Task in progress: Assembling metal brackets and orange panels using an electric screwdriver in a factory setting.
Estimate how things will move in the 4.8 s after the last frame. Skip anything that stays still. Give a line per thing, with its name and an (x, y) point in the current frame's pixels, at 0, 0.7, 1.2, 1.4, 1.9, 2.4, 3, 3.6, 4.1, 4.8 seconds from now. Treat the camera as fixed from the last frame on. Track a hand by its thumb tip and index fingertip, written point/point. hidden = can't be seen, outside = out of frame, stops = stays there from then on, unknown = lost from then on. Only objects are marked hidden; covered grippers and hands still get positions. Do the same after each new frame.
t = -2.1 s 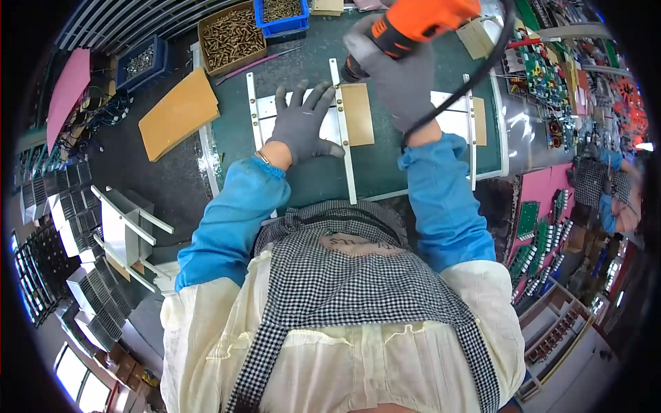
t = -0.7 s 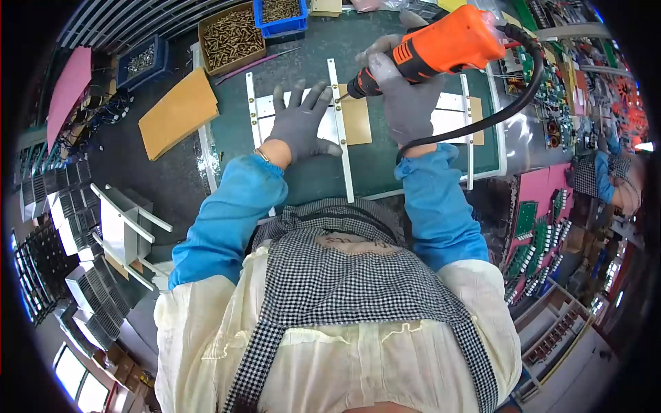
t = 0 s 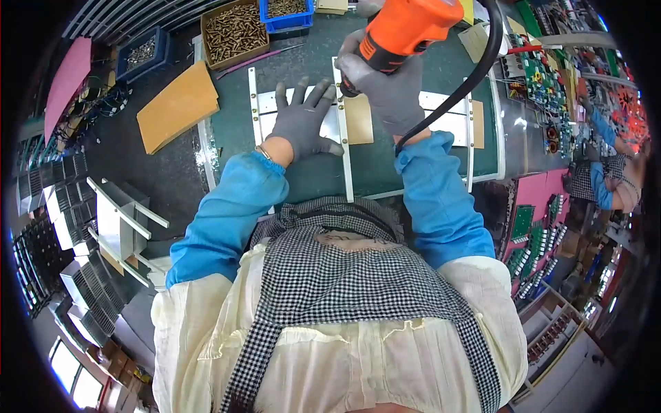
orange electric screwdriver: (401, 33) (435, 56) (410, 41) (459, 79) (450, 125) (418, 109) (447, 88) (310, 39) (365, 26) (346, 41)
right hand: (339, 62)/(347, 51) (370, 71)/(390, 31) (353, 70)/(367, 25) (381, 94)/(407, 42) (385, 125)/(418, 79) (357, 125)/(374, 84) (394, 83)/(435, 22) (256, 67)/(280, 8) (309, 37)/(317, 0) (299, 51)/(298, 34)

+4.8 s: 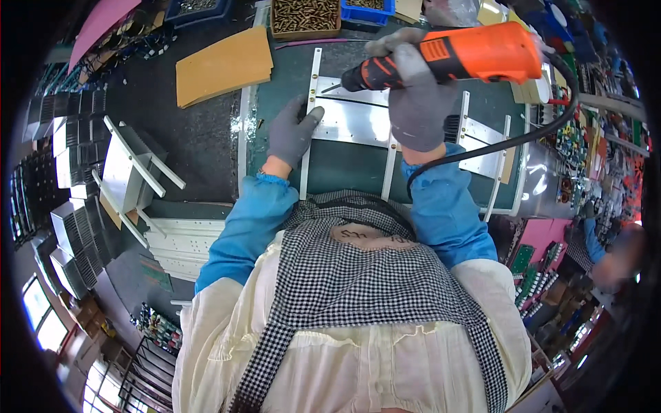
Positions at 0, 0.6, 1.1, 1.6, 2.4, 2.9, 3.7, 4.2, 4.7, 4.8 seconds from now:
orange electric screwdriver: (448, 58) (410, 36) (330, 19) (401, 26) (330, 18) (529, 67) (415, 19) (420, 22) (320, 27) (335, 12)
left hand: (320, 110)/(309, 99) (322, 111)/(309, 99) (322, 111)/(309, 98) (323, 110)/(308, 98) (322, 110)/(310, 98) (321, 116)/(306, 99) (307, 140)/(298, 130) (289, 162)/(285, 145) (282, 147)/(281, 139) (261, 139)/(258, 132)
right hand: (402, 50)/(404, 34) (344, 50)/(350, 24) (285, 51)/(291, 42) (326, 52)/(334, 4) (284, 66)/(287, 17) (497, 52)/(512, 8) (352, 24)/(359, 16) (366, 24)/(367, 7) (273, 65)/(282, 41) (278, 63)/(286, 36)

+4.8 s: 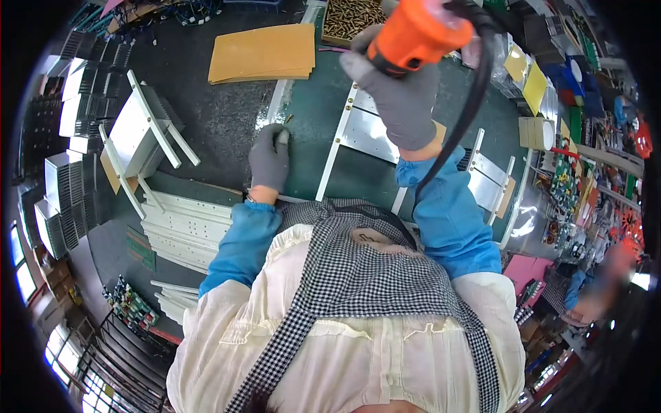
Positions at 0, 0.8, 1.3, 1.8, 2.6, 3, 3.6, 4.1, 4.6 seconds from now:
orange electric screwdriver: (411, 37) (417, 49) (407, 32) (416, 18) (441, 108) (433, 108) (367, 82) (540, 201) (494, 252)
left hand: (285, 133)/(282, 126) (339, 27)/(332, 16) (356, 95)/(359, 81) (355, 96)/(357, 81) (351, 142)/(340, 116) (351, 142)/(341, 117) (331, 139)/(333, 126) (333, 131)/(328, 107) (321, 119)/(312, 109)
right hand: (346, 65)/(360, 43) (351, 74)/(377, 18) (348, 61)/(372, 14) (358, 42)/(377, 4) (382, 123)/(403, 62) (367, 121)/(393, 65) (328, 130)/(335, 97) (494, 235)/(523, 148) (501, 242)/(506, 230)

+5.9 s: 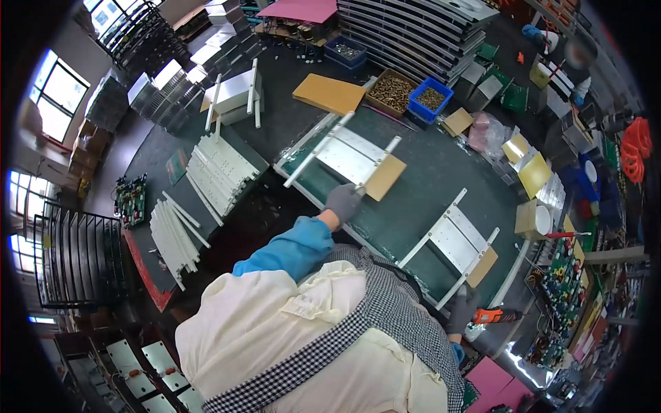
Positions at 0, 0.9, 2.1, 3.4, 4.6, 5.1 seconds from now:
aluminium heat sink with white bars: (351, 156) (339, 147) stops
aluminium heat sink with white bars: (459, 239) (459, 239) (459, 239) (489, 204) (474, 217) (472, 219)
aluminium heat sink with white bars: (234, 94) (236, 94) (239, 60) (434, 238) stops
left hand: (364, 191)/(358, 194) (230, 107)/(226, 87) (212, 13)/(221, 4) (425, 205)/(428, 186) (429, 205)/(435, 190) (423, 212)/(435, 190)
right hand: (463, 289)/(469, 287) (456, 259)/(467, 256) (430, 267)/(445, 254) (542, 213)/(528, 212) (526, 218)/(513, 217) (519, 224)/(511, 219)

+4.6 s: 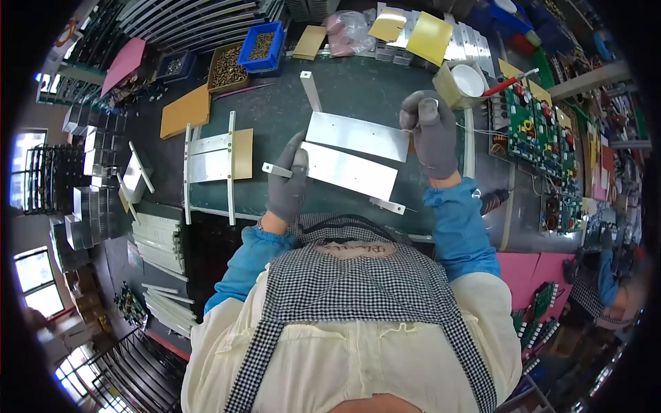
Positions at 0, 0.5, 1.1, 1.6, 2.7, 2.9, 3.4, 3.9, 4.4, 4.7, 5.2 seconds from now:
aluminium heat sink with white bars: (357, 136) (355, 141) (357, 136) (350, 139) (351, 148) (348, 145) (347, 137) stops
aluminium heat sink with white bars: (349, 171) (343, 174) (342, 184) (342, 185) (345, 187) (346, 185) (349, 177) stops
left hand: (303, 157)/(304, 135) (290, 175)/(302, 137) (313, 141)/(317, 132) (310, 140)/(311, 133) (307, 140)/(318, 135) (306, 142)/(317, 137) (303, 140)/(317, 134) (305, 137)/(315, 135) (305, 136)/(310, 140) stops
right hand: (420, 100)/(406, 107) (415, 113)/(405, 111) (414, 103)/(405, 103) (413, 103)/(399, 106) (391, 171)/(389, 166) (391, 167)/(388, 160) (392, 154)/(387, 154) stops

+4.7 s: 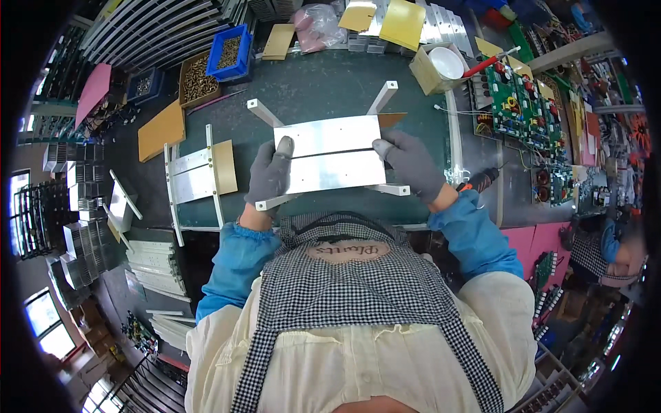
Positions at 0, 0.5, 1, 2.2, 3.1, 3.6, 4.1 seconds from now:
aluminium heat sink with white bars: (326, 135) (326, 138) (326, 137) (327, 135) (333, 133) (360, 144) (344, 148)
aluminium heat sink with white bars: (335, 171) (335, 174) (335, 173) (335, 173) (333, 169) (359, 180) (345, 183)
left hand: (284, 141)/(289, 144) (283, 144)/(288, 145) (286, 144)/(291, 146) (297, 141)/(294, 141) (226, 129)/(218, 126) (161, 141)/(146, 153) (164, 150)/(154, 154)
right hand: (377, 143)/(370, 141) (377, 146)/(371, 144) (376, 145)/(373, 145) (407, 139)/(400, 124) (375, 172)/(364, 159) (394, 176)/(384, 166) (385, 182)/(370, 168)

